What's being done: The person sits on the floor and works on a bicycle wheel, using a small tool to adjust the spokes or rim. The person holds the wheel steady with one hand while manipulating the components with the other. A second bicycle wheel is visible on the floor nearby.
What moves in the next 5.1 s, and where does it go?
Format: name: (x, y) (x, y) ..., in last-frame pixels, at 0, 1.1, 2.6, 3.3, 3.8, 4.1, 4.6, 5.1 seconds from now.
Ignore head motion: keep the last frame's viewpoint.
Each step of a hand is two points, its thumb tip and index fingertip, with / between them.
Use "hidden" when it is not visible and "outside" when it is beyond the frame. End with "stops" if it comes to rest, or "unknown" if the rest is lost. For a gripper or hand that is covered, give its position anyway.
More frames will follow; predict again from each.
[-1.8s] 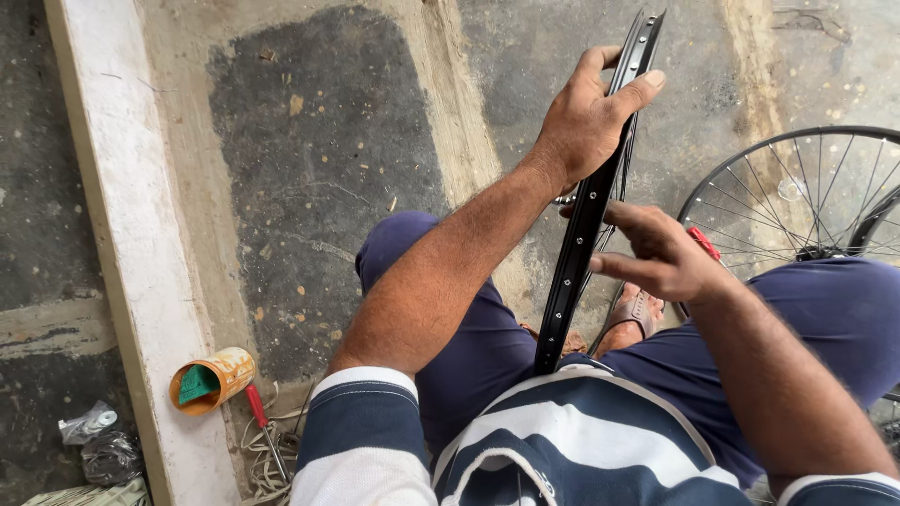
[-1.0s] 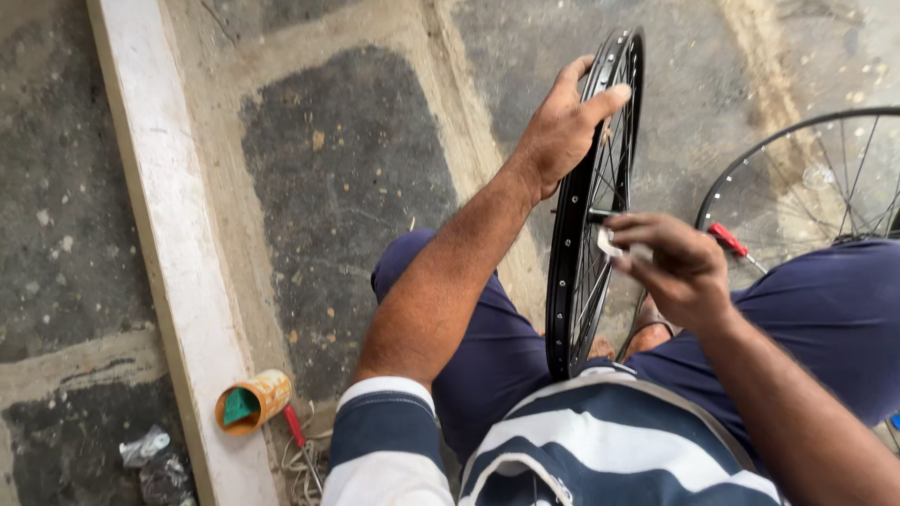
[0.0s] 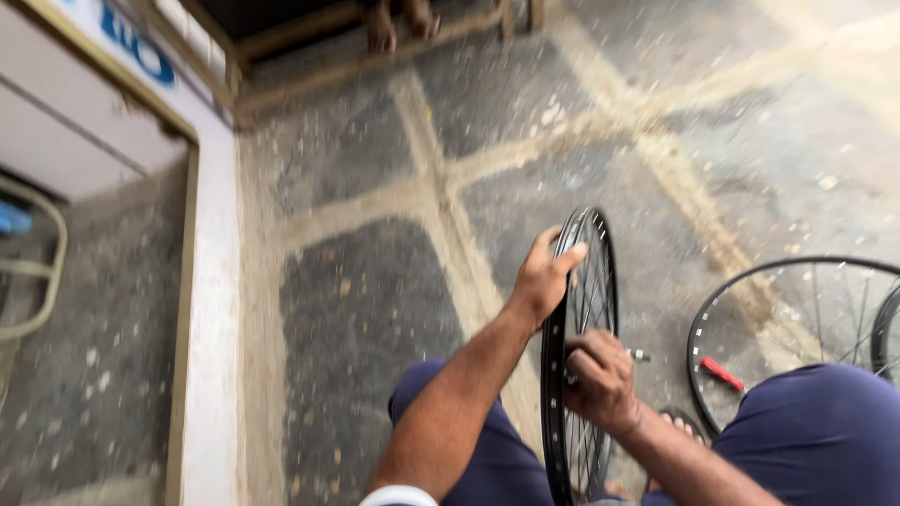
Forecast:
black spoked bicycle wheel: (582, 357) (582, 343) (563, 353) (562, 350) (559, 343) (560, 343) (569, 345) (570, 352)
small silver spoke wrench: (572, 377) (560, 343) hidden hidden hidden hidden hidden hidden
left hand: (583, 251)/(569, 233) (575, 245)/(552, 211) (574, 265)/(552, 232) (573, 273)/(550, 239) (578, 271)/(558, 236) (576, 269)/(554, 234) (581, 263)/(556, 232) (585, 267)/(560, 235)
right hand: (562, 374)/(570, 363) (565, 354)/(558, 337) (547, 379)/(547, 358) (551, 389)/(531, 373) (543, 379)/(543, 362) (555, 381)/(538, 354) (562, 373)/(560, 352) (547, 371)/(565, 368)

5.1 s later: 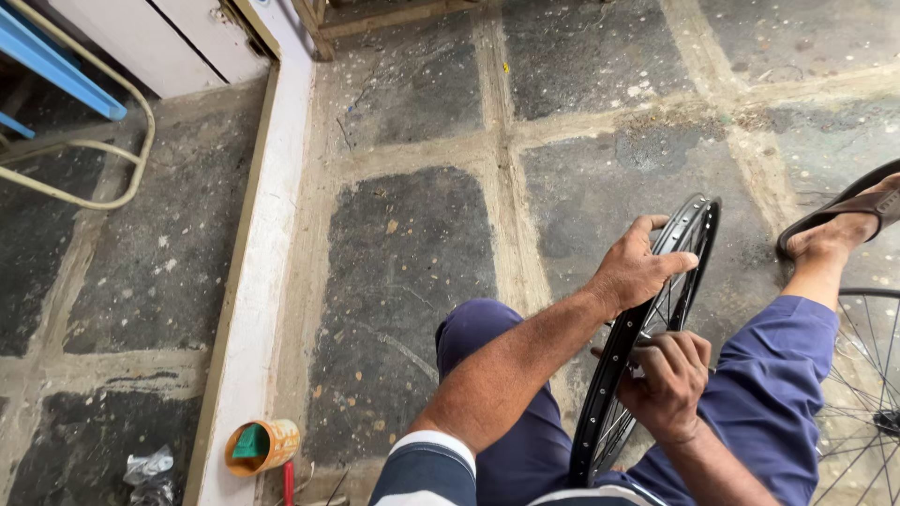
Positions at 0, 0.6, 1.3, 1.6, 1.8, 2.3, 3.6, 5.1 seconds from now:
small silver spoke wrench: hidden (643, 359) hidden hidden hidden hidden hidden (648, 336)
left hand: (691, 255)/(663, 216) (688, 256)/(663, 221) (685, 257)/(660, 221) (687, 261)/(660, 225) (684, 263)/(661, 228) (684, 263)/(657, 225) (681, 262)/(657, 228) (669, 265)/(657, 215)
right hand: (613, 356)/(636, 356) (611, 361)/(639, 344) (623, 370)/(622, 341) (622, 381)/(623, 346) (585, 350)/(623, 363) (617, 382)/(602, 344) (618, 374)/(619, 359) (647, 353)/(653, 335)

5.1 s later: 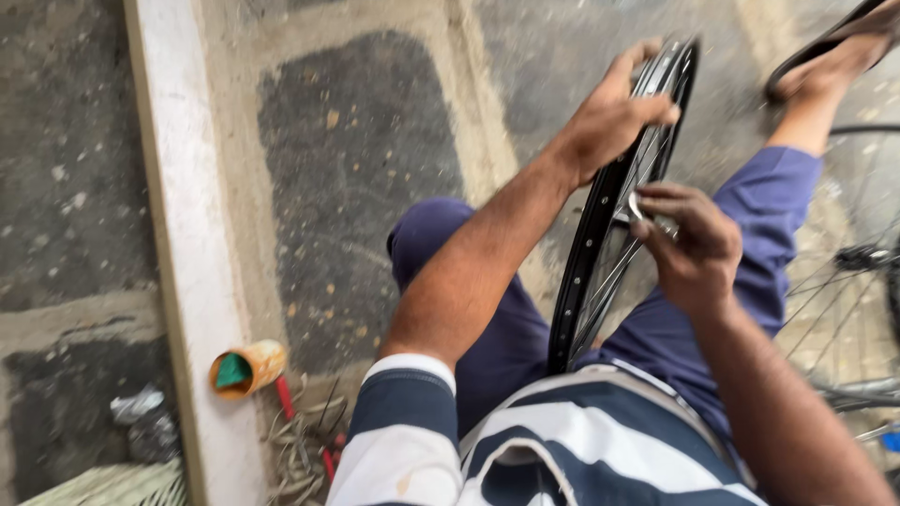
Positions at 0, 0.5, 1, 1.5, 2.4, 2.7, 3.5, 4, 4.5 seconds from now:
black spoked bicycle wheel: (620, 208) (635, 197) (619, 204) (606, 211) (619, 198) (609, 199) (610, 207) stops
small silver spoke wrench: (637, 207) (621, 219) (605, 231) hidden hidden (607, 224) hidden hidden (616, 235)
left hand: (667, 116)/(653, 49) (617, 38)/(647, 55) (677, 86)/(642, 65) (676, 100)/(637, 68) (677, 90)/(644, 61) (681, 90)/(645, 61) (688, 104)/(652, 68) (696, 107)/(652, 64) (693, 108)/(656, 74)
right hand: (635, 226)/(643, 206) (623, 224)/(608, 194) (598, 248)/(613, 225) (593, 252)/(585, 219) (596, 231)/(609, 203) (590, 248)/(573, 229) (577, 205)/(603, 220) (621, 249)/(587, 235) (572, 246)/(576, 221)

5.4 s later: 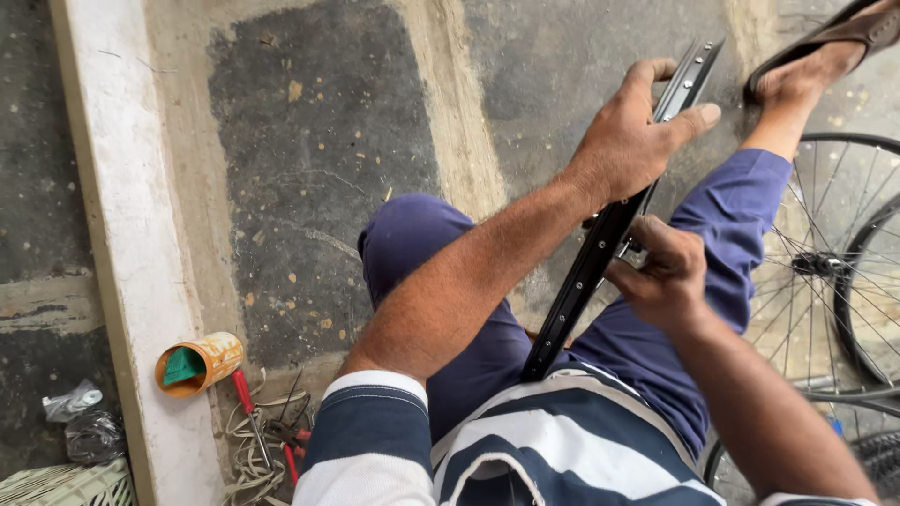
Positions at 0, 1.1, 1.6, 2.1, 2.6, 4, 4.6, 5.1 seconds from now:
small silver spoke wrench: (629, 246) hidden hidden hidden hidden (627, 237) (616, 226) (608, 230)
left hand: (713, 109)/(668, 60) (707, 105)/(667, 63) (701, 103)/(661, 63) (712, 103)/(668, 63) (707, 104)/(661, 63) (694, 102)/(664, 51) (663, 71)/(647, 98) (679, 99)/(643, 113)
right hand: (602, 261)/(603, 219) (623, 248)/(599, 218) (621, 240)/(600, 211) (580, 224)/(628, 235) (623, 230)/(596, 206) (597, 240)/(614, 217) (619, 243)/(623, 223) (618, 232)/(606, 216)

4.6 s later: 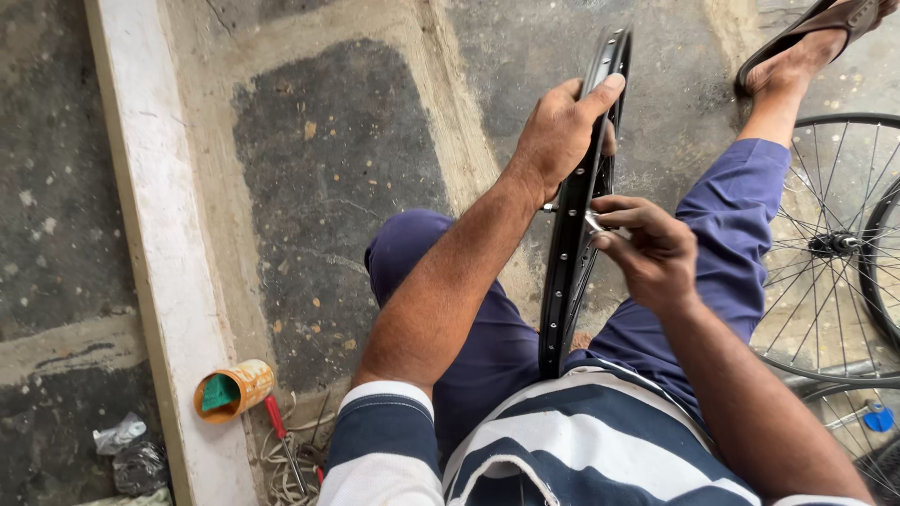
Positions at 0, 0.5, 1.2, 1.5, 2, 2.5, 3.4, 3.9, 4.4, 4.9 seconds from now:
black spoked bicycle wheel: (584, 209) (588, 216) (594, 224) (603, 221) (592, 228) (591, 222) (579, 212) stops
small silver spoke wrench: (593, 225) (587, 230) (578, 236) hidden hidden hidden hidden hidden hidden hidden
left hand: (615, 79)/(611, 105) (631, 101)/(608, 118) (618, 109)/(588, 55) (635, 104)/(597, 54) (622, 113)/(590, 60) (633, 107)/(598, 53) (629, 112)/(590, 51) (629, 108)/(592, 50) (634, 108)/(596, 50) (637, 110)/(599, 53)
right hand: (598, 241)/(600, 222) (599, 231)/(586, 217) (588, 252)/(561, 226) (571, 251)/(579, 223) (588, 245)/(560, 217) (594, 243)/(590, 234) (582, 251)/(557, 225) (544, 230)/(570, 219) (597, 244)/(578, 225) (543, 241)/(571, 215)

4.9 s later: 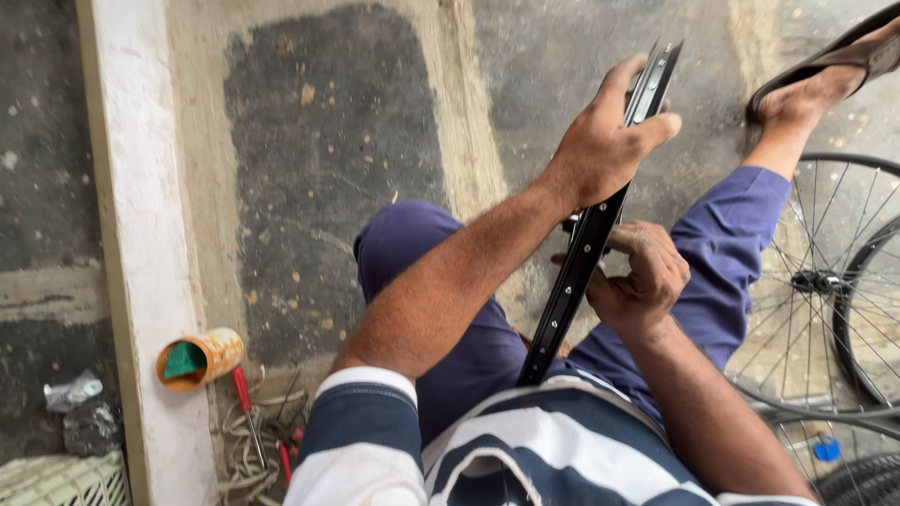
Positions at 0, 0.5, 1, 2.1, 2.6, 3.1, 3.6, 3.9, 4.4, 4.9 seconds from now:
right hand: (560, 247)/(594, 224) (568, 251)/(566, 240) (593, 260)/(602, 239) (560, 227)/(596, 239) (585, 257)/(580, 222) (590, 250)/(587, 231) (573, 246)/(601, 240) (601, 249)/(587, 227) (572, 243)/(603, 237) (590, 260)/(594, 228)

